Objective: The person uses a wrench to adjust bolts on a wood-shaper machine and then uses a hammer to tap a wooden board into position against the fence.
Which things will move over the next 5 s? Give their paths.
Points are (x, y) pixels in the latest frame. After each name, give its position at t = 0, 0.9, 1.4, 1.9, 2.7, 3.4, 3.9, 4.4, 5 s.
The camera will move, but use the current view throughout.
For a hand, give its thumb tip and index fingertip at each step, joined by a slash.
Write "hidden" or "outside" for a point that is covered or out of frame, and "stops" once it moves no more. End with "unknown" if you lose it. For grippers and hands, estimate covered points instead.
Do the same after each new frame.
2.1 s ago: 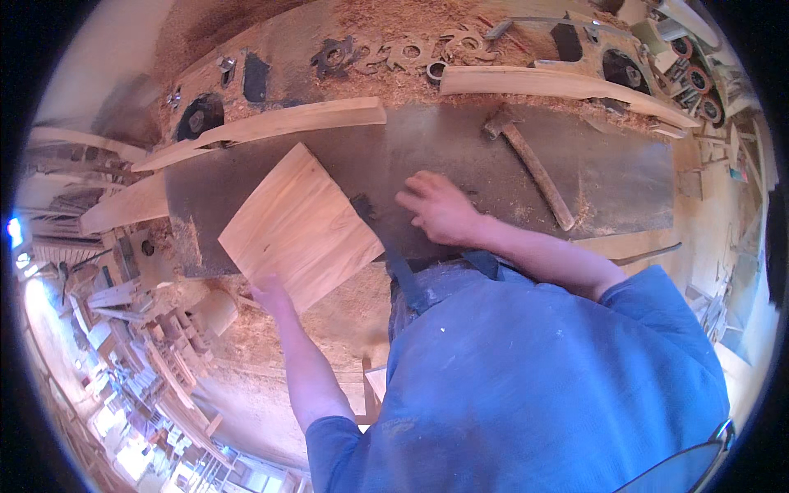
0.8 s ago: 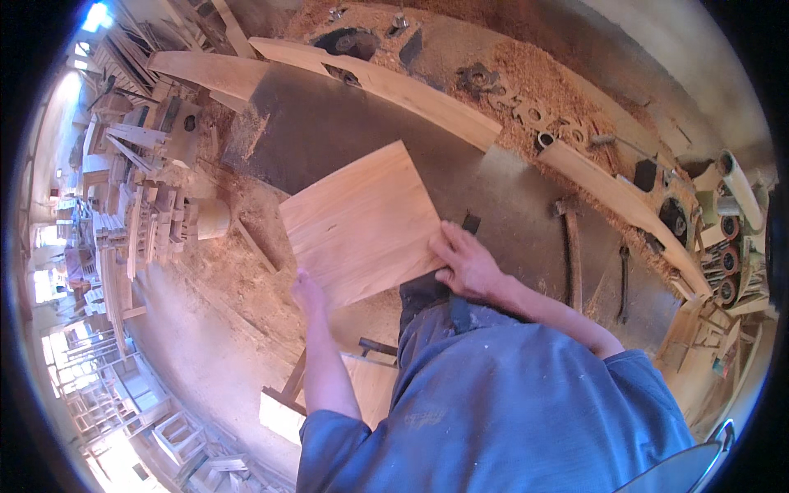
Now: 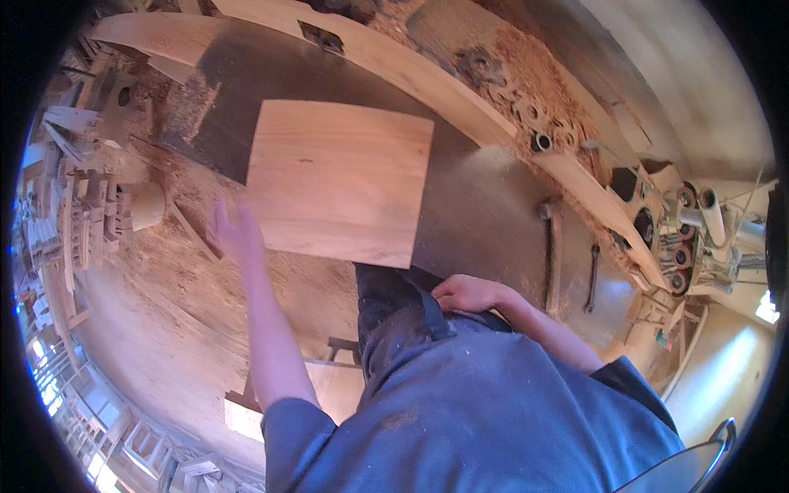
rectangular wooden board: (338, 182) (326, 168) (331, 175) (335, 176) (328, 170) (323, 205) (331, 263) (322, 173) (183, 226)
left hand: (240, 202)/(220, 194) (247, 203)/(240, 206) (241, 196)/(260, 188) (259, 215)/(278, 206) (269, 211)/(287, 199) (278, 258)/(271, 250) (287, 311)/(278, 303) (310, 206)/(298, 199) (175, 274)/(173, 272)
right hand: (438, 308)/(433, 307) (375, 198)/(382, 158) (372, 206)/(380, 169) (373, 205)/(382, 167) (372, 205)/(377, 162) (367, 234)/(363, 195) (425, 304)/(386, 286) (386, 216)/(370, 195) (226, 247)/(201, 229)

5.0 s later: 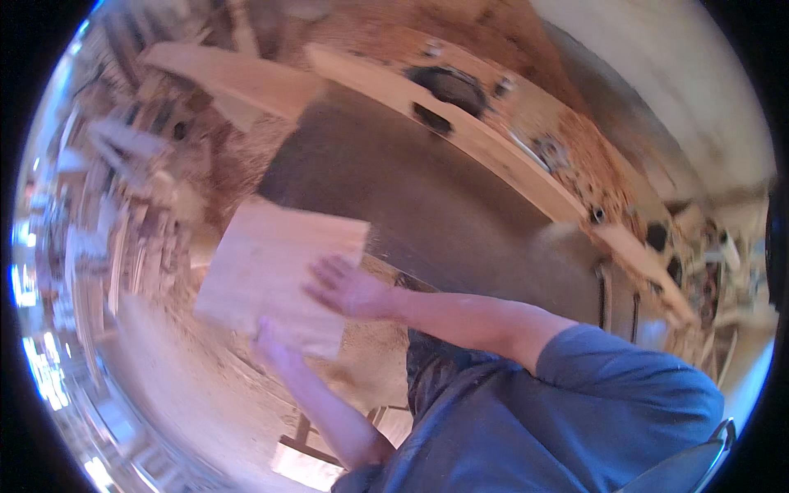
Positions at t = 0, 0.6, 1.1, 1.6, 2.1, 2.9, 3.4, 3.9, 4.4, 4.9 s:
rectangular wooden board: (281, 277) (428, 253) (479, 254) (483, 256) (478, 237) (461, 225) (458, 219) (447, 219) (447, 254) (455, 258)
left hand: (265, 322)/(258, 320) (398, 290)/(385, 280) (424, 292)/(405, 291) (439, 236)/(425, 223) (424, 198)/(398, 182) (405, 168)/(365, 164) unknown
right hand: (333, 302)/(309, 284) (470, 292)/(457, 272) (522, 294)/(516, 271) (514, 286)/(514, 264) (517, 268)/(516, 244) (494, 256)/(500, 226) (486, 251)/(491, 222) (479, 248)/(485, 218) (487, 262)/(487, 232) (525, 237)/(518, 216)

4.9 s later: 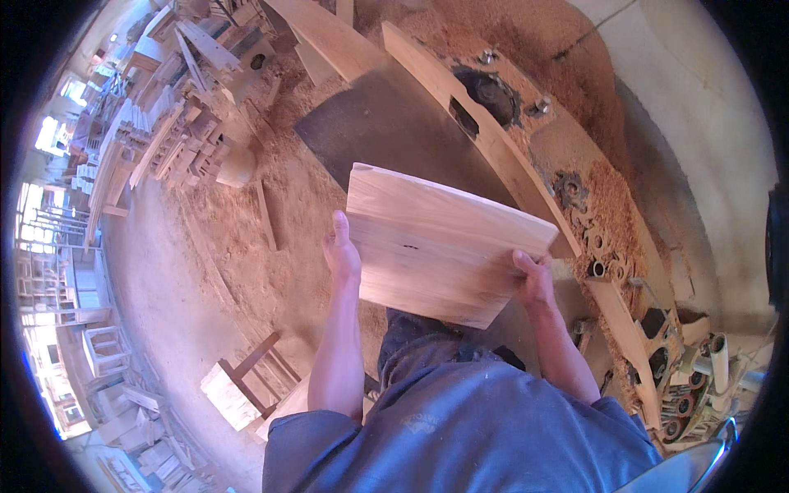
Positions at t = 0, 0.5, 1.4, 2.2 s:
rectangular wooden board: (436, 248) (451, 260) (444, 295) (478, 278)
left hand: (333, 215)/(348, 217) (320, 221)/(357, 213) (306, 248)/(339, 249) (430, 206)/(430, 193)
right hand: (512, 258)/(516, 239) (532, 293)/(538, 273) (517, 319)/(518, 296) (535, 308)/(549, 303)

